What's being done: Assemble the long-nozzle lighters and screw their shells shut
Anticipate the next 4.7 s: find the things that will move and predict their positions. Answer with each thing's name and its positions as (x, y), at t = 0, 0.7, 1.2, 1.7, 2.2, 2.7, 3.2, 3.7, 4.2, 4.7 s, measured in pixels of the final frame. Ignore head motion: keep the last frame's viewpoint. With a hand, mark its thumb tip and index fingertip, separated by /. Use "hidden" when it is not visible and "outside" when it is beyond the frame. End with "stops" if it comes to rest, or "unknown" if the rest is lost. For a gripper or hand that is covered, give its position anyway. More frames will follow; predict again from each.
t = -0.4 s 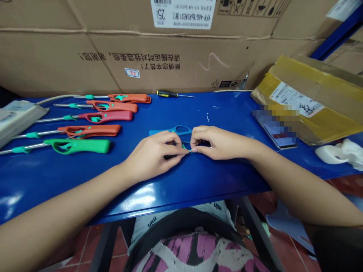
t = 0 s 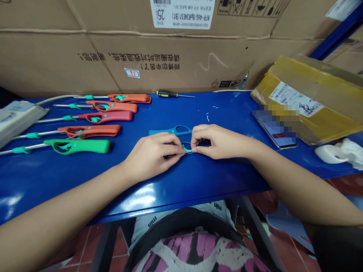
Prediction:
left hand: (182, 153)/(185, 156) (183, 153)/(185, 155) (183, 154)/(184, 156) (182, 154)/(184, 156) (182, 154)/(183, 156) (181, 153)/(181, 157) (180, 154)/(182, 158) (169, 141)/(167, 131) (168, 139)/(167, 132) (169, 141)/(171, 134)
right hand: (197, 148)/(195, 153) (192, 149)/(195, 152) (195, 147)/(191, 148) (193, 148)/(194, 153) (191, 150)/(193, 151) (187, 148)/(193, 150) (190, 135)/(192, 140) (196, 135)/(196, 132) (197, 142)/(202, 139) (195, 138)/(196, 130)

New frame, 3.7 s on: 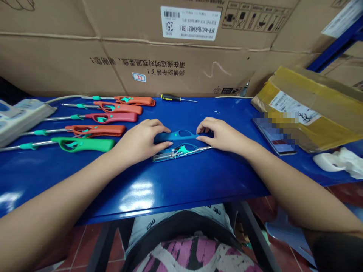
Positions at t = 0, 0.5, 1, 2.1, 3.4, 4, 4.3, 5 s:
blue long-nozzle lighter body: (184, 152) (184, 152) (184, 152) (185, 153) (185, 144) (182, 146) (182, 141) (187, 139)
blue lighter shell half: (178, 136) (178, 137) (182, 135) (182, 150) (184, 141) (179, 142) (179, 138) (184, 136)
left hand: (172, 143)/(170, 133) (171, 142)/(170, 134) (173, 143)/(174, 136) (172, 157)/(175, 149) (182, 148)/(181, 145) (183, 147)/(180, 135) (183, 143)/(175, 126) (182, 145)/(187, 134)
right hand: (198, 138)/(198, 136) (199, 145)/(204, 142) (198, 142)/(199, 134) (202, 151)/(204, 149) (193, 143)/(194, 141) (192, 145)/(190, 145) (182, 145)/(193, 142) (189, 144)/(196, 139)

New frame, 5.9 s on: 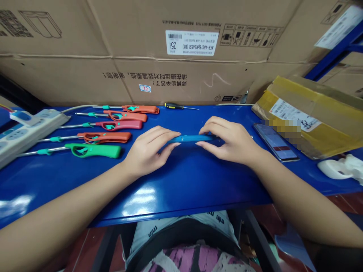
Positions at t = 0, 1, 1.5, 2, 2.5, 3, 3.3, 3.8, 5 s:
blue long-nozzle lighter body: (192, 139) (187, 142) (185, 147) (187, 146) (187, 151) (192, 146) (194, 148) (191, 150) (191, 155)
blue lighter shell half: (189, 138) (184, 141) (183, 146) (185, 144) (186, 150) (189, 144) (191, 146) (188, 150) (188, 154)
left hand: (178, 145)/(182, 137) (178, 135)/(176, 143) (185, 155)/(189, 147) (183, 152)/(185, 141) (180, 160)/(184, 143) (183, 154)/(182, 142) (185, 152)/(183, 149) (185, 152)/(179, 152) (183, 158)/(185, 152)
right hand: (200, 144)/(200, 137) (195, 151)/(188, 134) (196, 149)/(190, 141) (198, 151)/(192, 142) (203, 152)/(191, 143) (204, 144)/(195, 133) (195, 159)/(204, 147) (194, 145)/(204, 151) (171, 113)/(171, 105)

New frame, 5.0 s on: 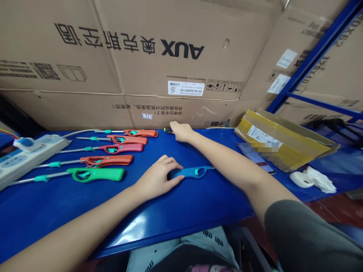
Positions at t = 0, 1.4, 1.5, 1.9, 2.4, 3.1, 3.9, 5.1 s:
black and yellow screwdriver: (171, 131) (232, 123) (232, 123) (222, 131) (195, 149) (198, 157) (206, 149) (204, 148)
tiny silver screw: hidden (205, 143) (203, 141) (188, 156) (175, 160) (177, 159) (182, 162) (180, 161)
left hand: (183, 176)/(184, 171) (205, 145)/(203, 146) (204, 142)/(202, 143) (193, 155)/(187, 154) (179, 159)/(179, 157) (179, 158)/(176, 156) (184, 163)/(182, 158) (182, 162)/(181, 157)
right hand: (169, 136)/(169, 129) (225, 120)/(227, 119) (225, 120)/(227, 119) (217, 126)/(218, 126) (191, 150)/(190, 151) (202, 151)/(202, 153) (217, 141)/(218, 144) (215, 140)/(215, 144)

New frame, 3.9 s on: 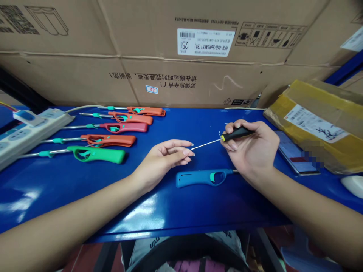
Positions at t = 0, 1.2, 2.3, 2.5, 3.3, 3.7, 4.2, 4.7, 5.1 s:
blue long-nozzle lighter body: (204, 178) (204, 178) (212, 177) (211, 176) (209, 169) (209, 170) (207, 170) (205, 171) (201, 172)
blue lighter shell half: (201, 177) (201, 177) (209, 175) (209, 174) (207, 168) (206, 169) (205, 169) (203, 170) (200, 171)
black and yellow screwdriver: (230, 136) (230, 135) (237, 112) (243, 111) (219, 138) (213, 144) (211, 147) (204, 144) (195, 150)
tiny silver screw: (191, 150) (189, 149) (192, 129) (198, 139) (193, 174) (189, 177) (190, 177) stops
left hand: (193, 152)/(192, 144) (191, 150)/(190, 144) (190, 185)/(199, 175) (190, 184)/(197, 172) (197, 180)/(197, 168) stops
right hand: (245, 124)/(246, 129) (243, 123)/(243, 129) (242, 104)/(248, 103) (250, 97)/(261, 92) (225, 136)/(233, 99) (219, 147)/(225, 105) (214, 155)/(216, 115) (203, 149)/(203, 117) (182, 171)/(179, 142)

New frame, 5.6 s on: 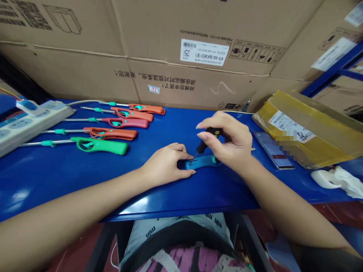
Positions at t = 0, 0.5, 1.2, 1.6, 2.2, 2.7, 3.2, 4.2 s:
right hand: (201, 137)/(197, 130) (207, 143)/(192, 130) (207, 146)/(192, 131) (206, 142)/(190, 127) (197, 151)/(195, 137) (206, 148)/(189, 132) (202, 148)/(192, 139) (206, 148)/(189, 132)

